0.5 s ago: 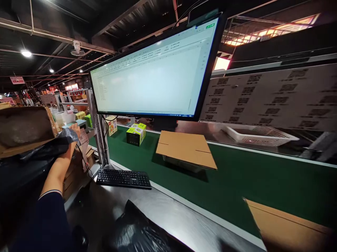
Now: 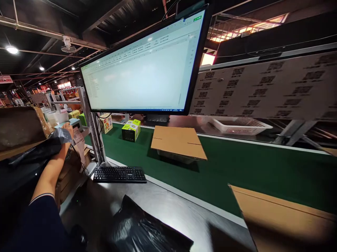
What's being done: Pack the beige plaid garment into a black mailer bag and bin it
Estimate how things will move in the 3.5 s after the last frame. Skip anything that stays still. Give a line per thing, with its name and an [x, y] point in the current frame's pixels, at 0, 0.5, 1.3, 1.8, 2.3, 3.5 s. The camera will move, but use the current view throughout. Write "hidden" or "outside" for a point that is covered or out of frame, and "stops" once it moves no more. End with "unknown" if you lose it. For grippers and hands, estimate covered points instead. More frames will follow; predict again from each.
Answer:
filled black mailer bag: [143, 231] [142, 238] [142, 245] [143, 248] [138, 242] hidden
white shipping label: hidden [88, 137] [142, 237] [140, 237] [147, 234] hidden

